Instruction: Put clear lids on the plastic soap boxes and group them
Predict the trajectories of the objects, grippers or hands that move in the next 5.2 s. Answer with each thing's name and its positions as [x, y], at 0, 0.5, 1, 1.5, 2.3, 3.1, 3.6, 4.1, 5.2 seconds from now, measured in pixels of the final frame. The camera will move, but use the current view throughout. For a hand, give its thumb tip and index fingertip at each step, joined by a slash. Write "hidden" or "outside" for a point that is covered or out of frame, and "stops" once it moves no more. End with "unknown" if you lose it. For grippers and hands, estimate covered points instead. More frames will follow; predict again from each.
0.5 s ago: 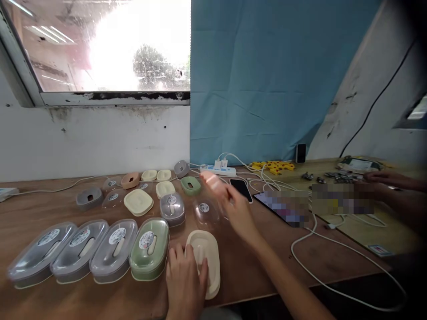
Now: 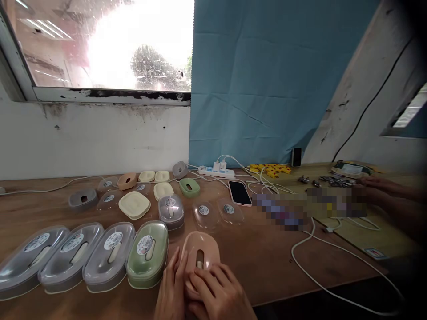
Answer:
pink slotted soap box: [201, 258] [201, 276] [201, 280] [203, 265] [213, 260] [214, 248] [224, 247] [220, 252] [219, 251]
clear lid with sticker: [205, 214] [205, 214] [207, 216] [220, 221] [227, 214] [242, 211] [251, 209] [253, 210] [239, 218]
left hand: [183, 285]/[185, 253] [196, 303]/[196, 296] [206, 319]/[202, 299] [222, 308]/[226, 272] [229, 291]/[235, 273] [227, 280]/[234, 257] [239, 280]/[245, 258] [229, 285]/[241, 274] [226, 283]/[231, 275]
right hand: [189, 294]/[190, 280] [214, 252]/[208, 248] [213, 228]/[204, 216] [230, 223]/[225, 213] [248, 220]/[243, 210] [259, 222]/[254, 208] [264, 222]/[260, 208] [265, 222]/[261, 208] [240, 231]/[231, 220]

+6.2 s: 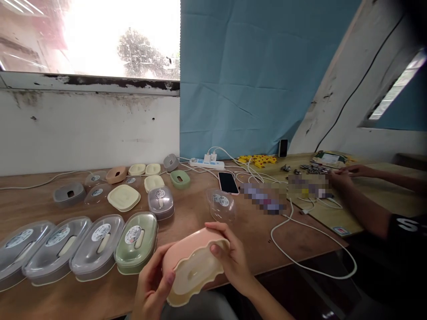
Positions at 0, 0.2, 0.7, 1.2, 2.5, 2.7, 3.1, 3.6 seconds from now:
pink slotted soap box: [192, 252] [191, 251] [189, 246] [191, 250] [199, 228] [199, 227] [195, 224] [196, 221]
clear lid with sticker: [221, 206] [221, 206] [221, 206] [218, 202] [198, 219] [197, 218] [193, 218] [193, 215]
left hand: [177, 268]/[177, 247] [190, 268]/[176, 246] [176, 266]/[187, 253] [192, 280]/[186, 240] [197, 269]/[188, 237] stops
right hand: [211, 244]/[207, 227] [210, 244]/[206, 227] [210, 232]/[206, 211] [222, 215]/[217, 202] [203, 241]/[199, 221] [201, 241]/[197, 221] [193, 242]/[190, 224] [194, 232]/[186, 216]

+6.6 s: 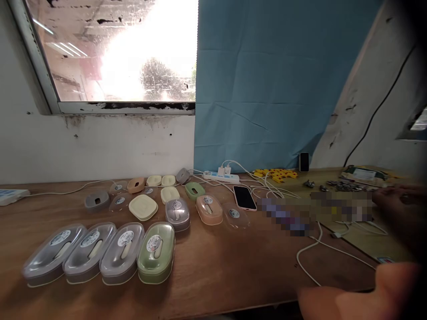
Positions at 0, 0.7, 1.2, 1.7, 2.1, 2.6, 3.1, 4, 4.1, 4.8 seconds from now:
cream soap box base: [143, 207] [143, 207] [143, 204] [143, 205] [148, 195] [155, 191] [159, 205] [195, 248] [195, 247] [204, 266]
grey slotted soap box: [183, 175] [183, 175] [183, 175] [181, 175] [173, 179] [174, 177] [202, 242] [202, 279] [201, 279] [216, 237]

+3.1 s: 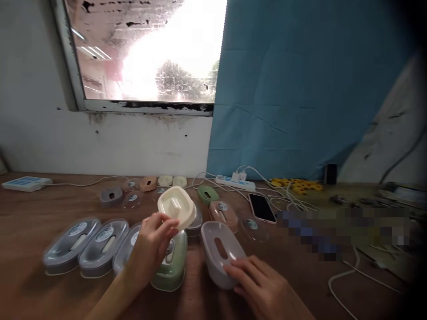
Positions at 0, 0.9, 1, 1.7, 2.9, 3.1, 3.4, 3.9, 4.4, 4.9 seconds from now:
cream soap box base: [177, 207] [208, 257] [208, 256] [219, 279] hidden hidden hidden hidden hidden hidden
grey slotted soap box: [222, 252] [221, 293] [220, 293] [238, 248] [219, 273] [220, 274] [216, 269] [214, 262] [217, 267] [198, 197]
clear lid with sticker: [254, 228] [254, 228] [254, 228] [254, 228] [255, 232] [223, 259] [216, 261] [214, 254] [217, 257] [198, 191]
left hand: [174, 229]/[181, 224] [203, 285]/[217, 286] [201, 281]/[216, 282] [216, 302]/[225, 299] [203, 305]/[206, 259] [205, 304]/[203, 257] [204, 302]/[203, 257] [205, 298]/[203, 257] [202, 302]/[204, 259] [202, 303]/[210, 270]
right hand: [242, 280]/[223, 268] [239, 297]/[228, 272] [237, 295]/[234, 260] [250, 274]/[244, 259] [252, 239]/[251, 224] [229, 279]/[227, 244] [208, 292]/[209, 251] [214, 282]/[208, 246] [221, 295]/[212, 249] [196, 215]/[199, 192]

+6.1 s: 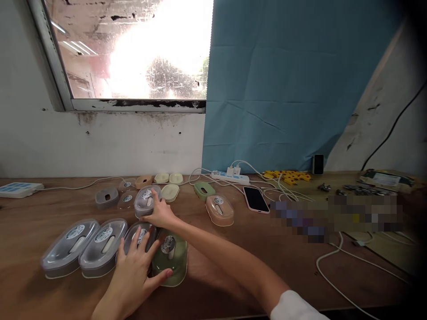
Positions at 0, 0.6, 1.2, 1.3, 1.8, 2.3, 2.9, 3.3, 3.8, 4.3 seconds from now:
pink slotted soap box: [220, 212] [224, 213] [181, 209] stops
clear lid with sticker: [219, 205] [221, 206] [180, 203] stops
green slotted soap box: [204, 190] [204, 190] [198, 190] [200, 190] [213, 216] [213, 215] [222, 198] stops
grey slotted soap box: [107, 197] [107, 197] [107, 197] [107, 197] [110, 195] [108, 176] [163, 159] [155, 161] [160, 165] [205, 213]
cream soap box base: [169, 192] [169, 192] [169, 192] [169, 192] [169, 192] [169, 192] [169, 192] [171, 188] [190, 181] [217, 231]
left hand: [167, 267]/[163, 238] [166, 265]/[164, 234] [144, 238]/[142, 218] [131, 221]/[128, 210] [120, 200]/[114, 200] [121, 185]/[114, 182] [163, 171]/[161, 166] [156, 173]/[152, 169] [161, 176]/[159, 172] [212, 226]/[212, 221]
right hand: [138, 222]/[153, 190] [211, 206]/[219, 195] [191, 190]/[194, 184] [197, 193]/[199, 187] [211, 206]/[214, 206] [213, 210]/[212, 206] [183, 191]/[183, 187] [160, 196]/[161, 192] [192, 188]/[193, 186] [226, 214]/[223, 209]

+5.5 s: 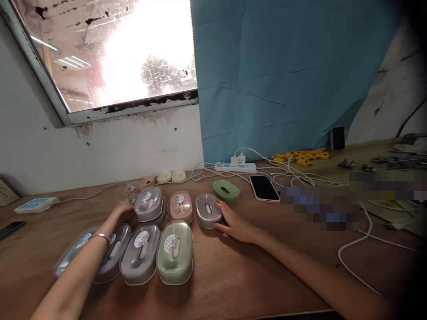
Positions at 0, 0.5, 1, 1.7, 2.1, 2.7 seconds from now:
clear lid with sticker: [129, 208] [169, 166] [208, 205] [204, 204] [203, 203] [204, 207]
left hand: [141, 192]/[137, 190] [178, 180]/[162, 165] [225, 215]/[207, 199] [219, 209]/[202, 197] [219, 209]/[201, 196] [212, 207]/[203, 193]

